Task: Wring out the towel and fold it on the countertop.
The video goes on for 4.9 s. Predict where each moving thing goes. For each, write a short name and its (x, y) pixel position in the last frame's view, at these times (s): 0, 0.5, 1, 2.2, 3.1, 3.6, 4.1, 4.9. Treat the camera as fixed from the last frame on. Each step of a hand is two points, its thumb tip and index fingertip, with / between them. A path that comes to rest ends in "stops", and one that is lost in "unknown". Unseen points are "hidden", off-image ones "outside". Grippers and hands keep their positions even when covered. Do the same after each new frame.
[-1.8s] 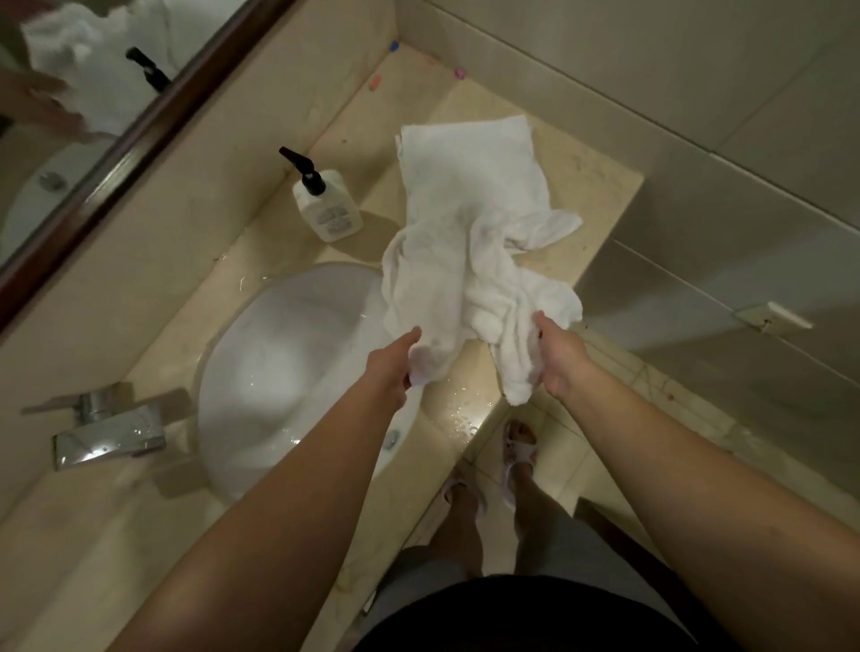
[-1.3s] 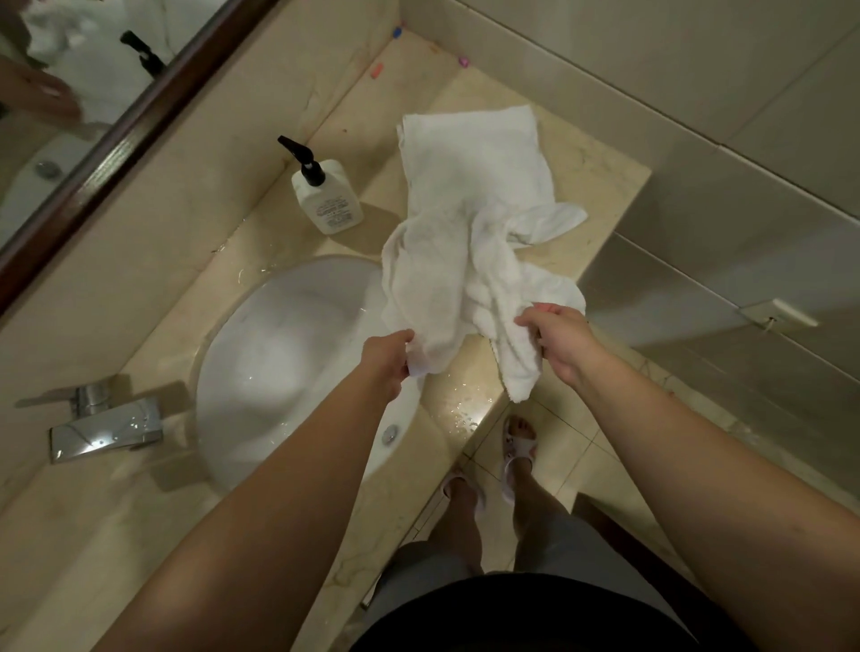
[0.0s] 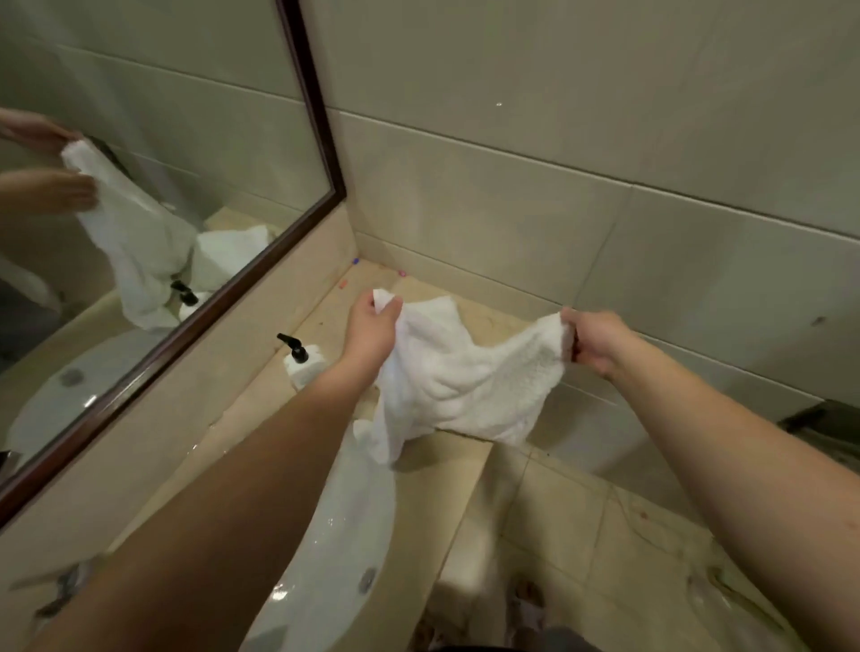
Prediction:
white towel with small emblem: (457, 383) (545, 297) (570, 277) (573, 266) (614, 242) (602, 261) (591, 319) (596, 278)
left hand: (395, 297)/(394, 305) (425, 153)/(414, 159) (461, 161)/(439, 153) (461, 195)/(443, 187) (479, 156)/(441, 155) (498, 155)/(477, 173) (612, 181)/(598, 198) (603, 175)/(624, 172)
right hand: (558, 315)/(554, 325) (694, 200)/(687, 187) (743, 182)/(771, 167) (720, 220)/(737, 205) (776, 145)/(797, 167) (730, 161)/(757, 171) (616, 181)/(624, 196) (635, 146)/(630, 178)

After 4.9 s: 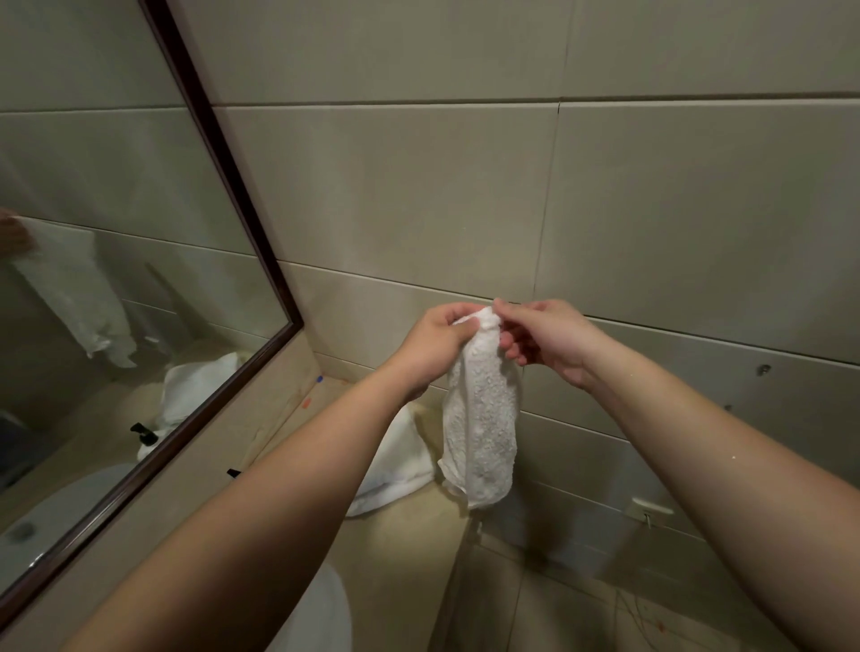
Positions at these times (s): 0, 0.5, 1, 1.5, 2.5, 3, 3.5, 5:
white towel with small emblem: (481, 410) (470, 408) (455, 396) (419, 416) (346, 580) (362, 614) (376, 569) (355, 498)
left hand: (474, 324)/(491, 319) (483, 306)/(472, 303) (423, 320)/(413, 324) (354, 359)/(347, 366) (300, 609)/(301, 609) outside (328, 535)/(331, 533) (312, 481)/(310, 484)
right hand: (490, 303)/(491, 327) (518, 348)/(526, 337) (502, 340)/(502, 333) (445, 343)/(451, 349) (399, 590)/(399, 588) (410, 625)/(410, 631) (406, 507)/(415, 510) (379, 470)/(393, 468)

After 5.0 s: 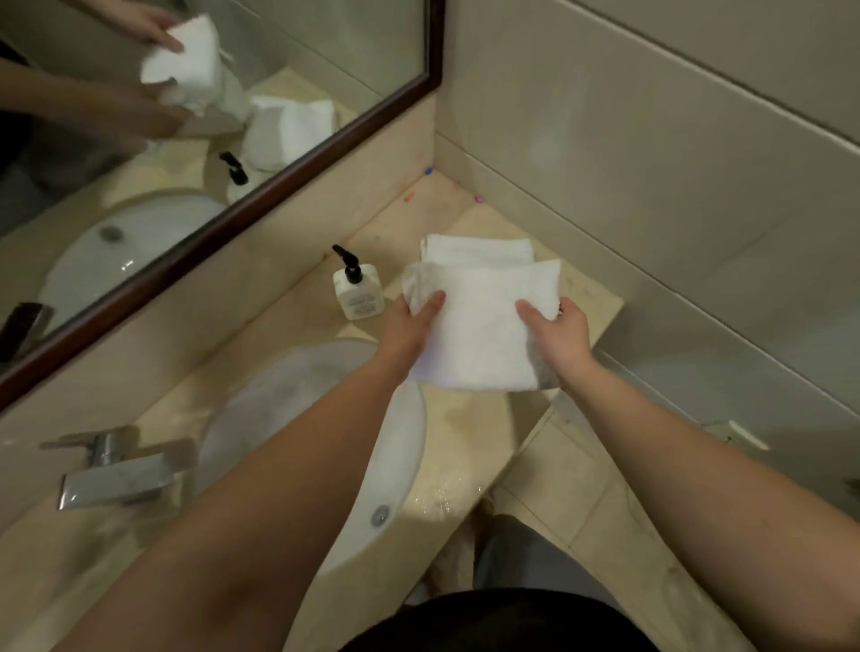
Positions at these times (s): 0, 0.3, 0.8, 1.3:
white towel with small emblem: (481, 325) (494, 262) (485, 270) (480, 269)
left hand: (442, 292)/(428, 292) (456, 227)/(442, 234) (449, 248)/(421, 252) (476, 260)/(462, 236)
right hand: (520, 306)/(531, 309) (525, 231)/(537, 244) (520, 252)/(537, 253) (489, 263)/(491, 241)

